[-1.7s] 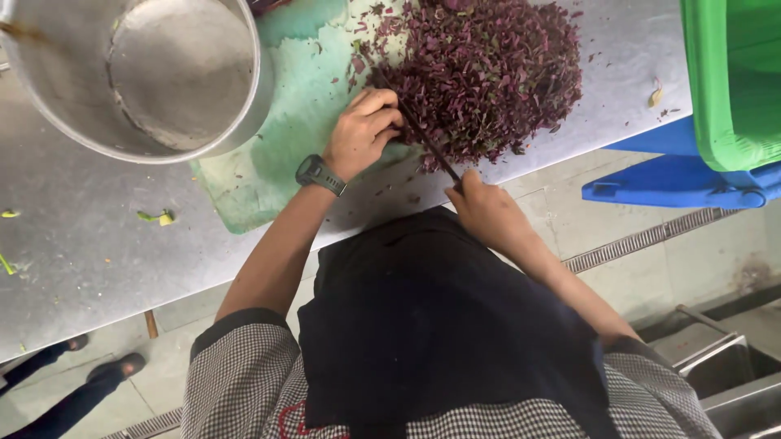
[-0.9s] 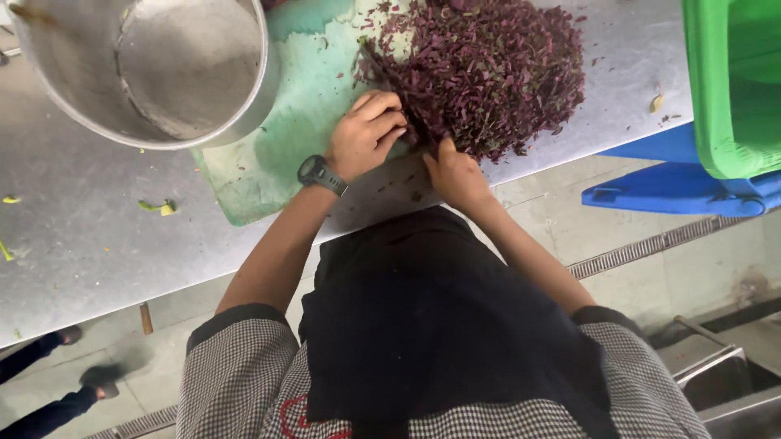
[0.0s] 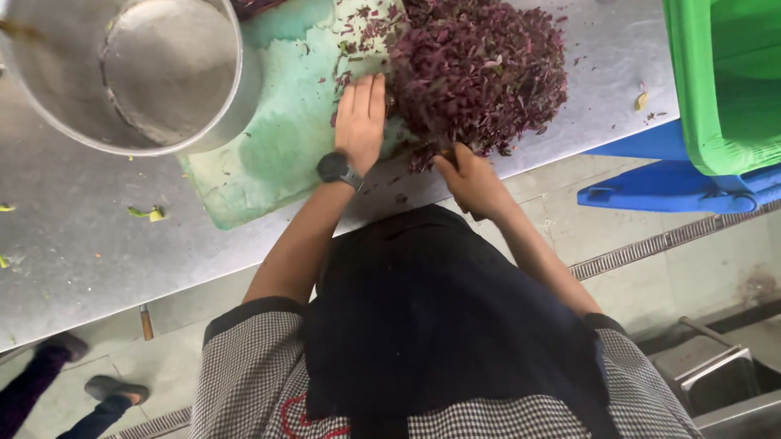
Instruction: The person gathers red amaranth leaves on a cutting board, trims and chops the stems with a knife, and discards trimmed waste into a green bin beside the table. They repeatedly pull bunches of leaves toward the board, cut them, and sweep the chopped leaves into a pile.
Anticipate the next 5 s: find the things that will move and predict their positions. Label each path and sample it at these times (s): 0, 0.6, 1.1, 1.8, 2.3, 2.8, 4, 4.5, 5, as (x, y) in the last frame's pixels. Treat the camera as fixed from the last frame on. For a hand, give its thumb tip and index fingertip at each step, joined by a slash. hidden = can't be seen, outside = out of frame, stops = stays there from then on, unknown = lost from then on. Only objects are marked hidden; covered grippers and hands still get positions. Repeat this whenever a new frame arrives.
dark-handled kitchen knife: (434, 128) (427, 139) (420, 130) (402, 117) (391, 130) (405, 118) (395, 117) (395, 119) (401, 127)
left hand: (373, 109)/(376, 76) (384, 121)/(386, 110) (388, 125)/(389, 115) (388, 123)/(389, 113) (391, 121)/(392, 112) (404, 125)/(406, 118) (391, 132)/(393, 125) stops
right hand: (438, 163)/(449, 171) (443, 182)/(466, 181) (437, 179)/(459, 177) (417, 150)/(437, 146) (420, 168)/(439, 166) (426, 178)/(444, 176) (413, 153)/(433, 148) (418, 164)/(437, 159) (420, 177)/(441, 173)

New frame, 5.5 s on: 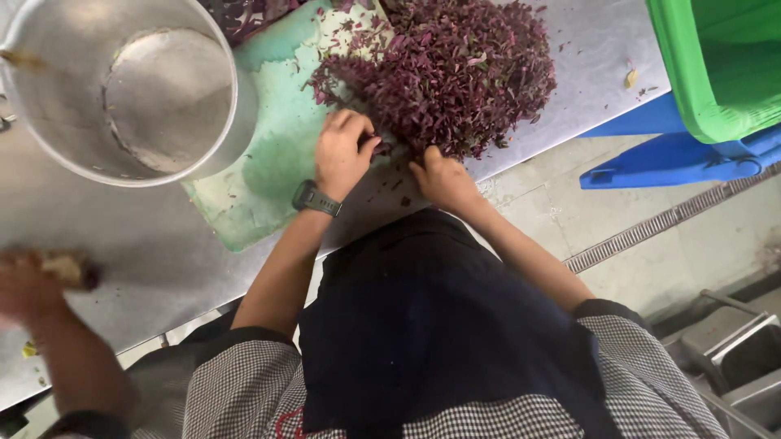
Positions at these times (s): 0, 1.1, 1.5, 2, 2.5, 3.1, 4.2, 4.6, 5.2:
dark-handled kitchen knife: (386, 130) (407, 149) (400, 149) (390, 141) (383, 130) (396, 145) (391, 142) (388, 147) (527, 93)
pile of chopped red amaranth: (461, 73) (461, 73) (461, 73) (461, 73) (461, 73) (461, 73) (461, 73) (461, 73) (494, 62)
left hand: (378, 140)/(369, 130) (375, 135)/(374, 124) (375, 140)/(380, 131) (378, 142)/(378, 135) (378, 146)/(380, 139) (381, 144)/(381, 136) (380, 148)/(381, 143) (378, 150)/(379, 143) (442, 144)/(400, 58)
right hand: (412, 166)/(431, 162) (429, 184)/(450, 181) (423, 180)/(443, 173) (413, 175)/(432, 171) (407, 166)/(425, 153) (418, 188)/(439, 182) (414, 185)/(433, 177) (414, 186)/(431, 178) (521, 156)/(531, 157)

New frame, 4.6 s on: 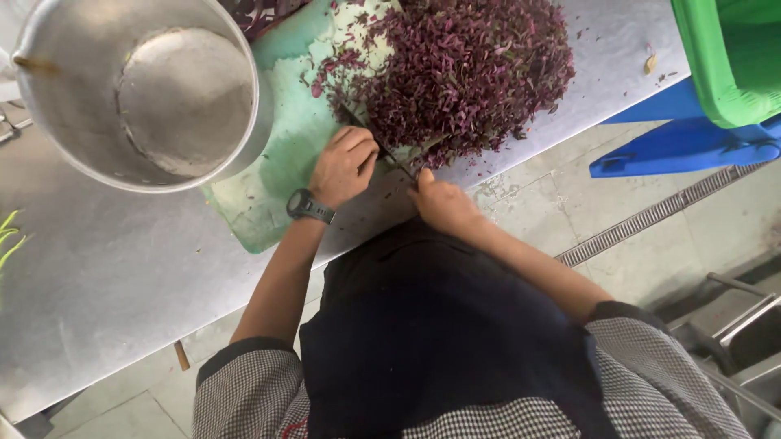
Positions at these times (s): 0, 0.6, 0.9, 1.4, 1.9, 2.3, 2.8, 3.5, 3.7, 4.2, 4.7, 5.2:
dark-handled kitchen knife: (384, 151) (588, 72) (699, 23) outside outside outside outside outside outside outside outside outside
pile of chopped red amaranth: (470, 73) (490, 64) (514, 70) (515, 38) stops
left hand: (373, 155)/(373, 149) (437, 148)/(393, 62) (507, 126)/(482, 23) (448, 9)/outside outside outside outside outside outside outside outside (717, 123)/(749, 71)
right hand: (411, 189)/(428, 181) (518, 159)/(528, 160) (579, 118)/(582, 129) (591, 78)/(587, 94) (586, 81)/(580, 95) (596, 88)/(594, 96) (599, 76)/(595, 94) (589, 76)/(588, 91) (583, 72)/(583, 90) (582, 73)/(596, 67) (631, 61)/(666, 37) (692, 119)/(729, 87)

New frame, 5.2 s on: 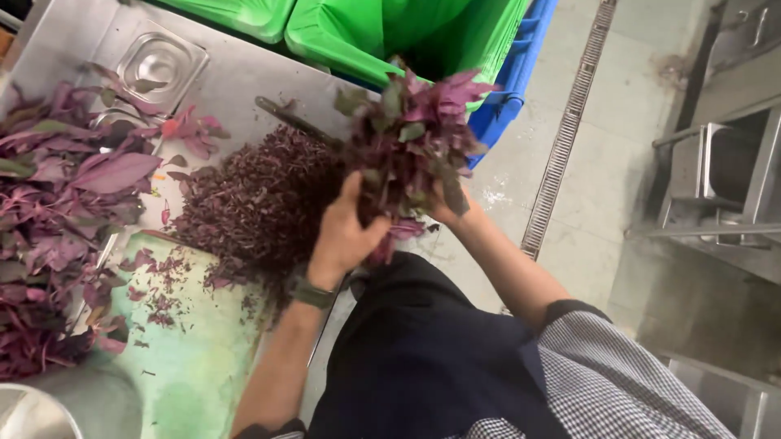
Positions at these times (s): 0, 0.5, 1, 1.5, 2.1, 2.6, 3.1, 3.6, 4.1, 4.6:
tied bunch of red amaranth: (409, 152) (429, 142) (376, 109) (382, 98) (393, 73) (409, 108) (395, 110) (395, 108) (403, 99) (530, 19)
left hand: (387, 215)/(365, 170) (394, 188)/(369, 150) (323, 108)/(334, 106) (292, 100)/(309, 96) (270, 57)/(302, 50) (339, 89)/(357, 80) (346, 104)/(358, 93) (352, 65)/(379, 55) (327, 76)/(354, 62) (313, 83)/(345, 83)
right hand: (403, 187)/(401, 147) (434, 144)/(422, 131) (419, 163)/(406, 147) (408, 103)/(401, 121) (419, 99)/(411, 94) (429, 149)/(427, 139) (408, 150)/(406, 109) (411, 164)/(413, 152) (407, 164)/(409, 162) (466, 98)/(459, 85)

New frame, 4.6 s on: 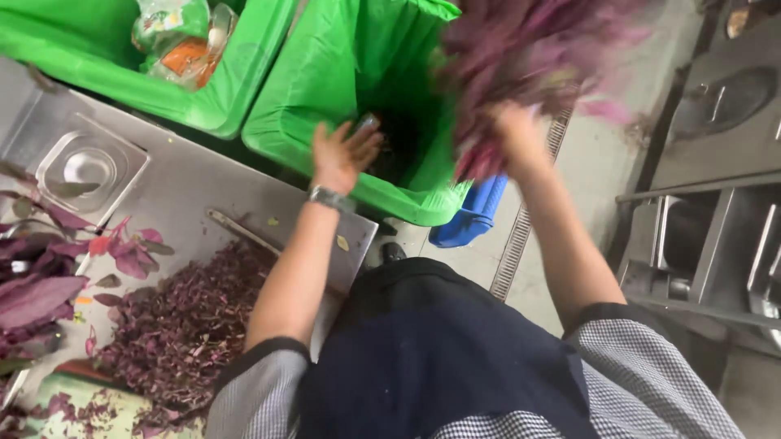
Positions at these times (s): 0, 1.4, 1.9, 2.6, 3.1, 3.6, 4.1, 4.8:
tied bunch of red amaranth: (531, 67) (437, 154) (428, 150) (413, 147) (418, 173) (392, 210) (376, 169) (269, 177)
left hand: (320, 122)/(351, 120) (425, 196)/(489, 135) (433, 163)/(443, 117) (415, 146)/(418, 127) (417, 177)/(430, 153) (382, 198)/(392, 198) (376, 149)/(388, 148) (257, 166)/(266, 157)
right hand: (471, 138)/(464, 126) (459, 200)/(442, 174) (456, 143)/(449, 136) (432, 140)/(436, 122) (441, 118)/(445, 114) (429, 146)/(437, 130) (394, 215)/(402, 168) (407, 320)/(377, 298)

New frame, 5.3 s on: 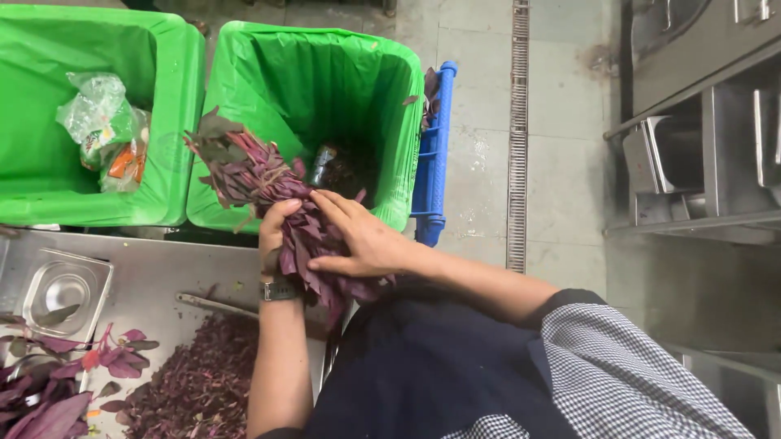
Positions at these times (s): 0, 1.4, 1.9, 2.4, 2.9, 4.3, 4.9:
tied bunch of red amaranth: (287, 213) (272, 176) (261, 191) (219, 275) outside (203, 415) (228, 394)
left hand: (291, 203)/(308, 193) (283, 187)/(297, 171) (273, 201)/(280, 186) (236, 296)/(239, 290) outside (227, 428)/(174, 421) (247, 393)/(220, 399)
right hand: (315, 269)/(315, 190) (334, 226)/(299, 183) (336, 261)/(290, 212) (324, 239)/(306, 202) (318, 249)/(306, 221) (308, 214)/(289, 181) (400, 112)/(362, 120)

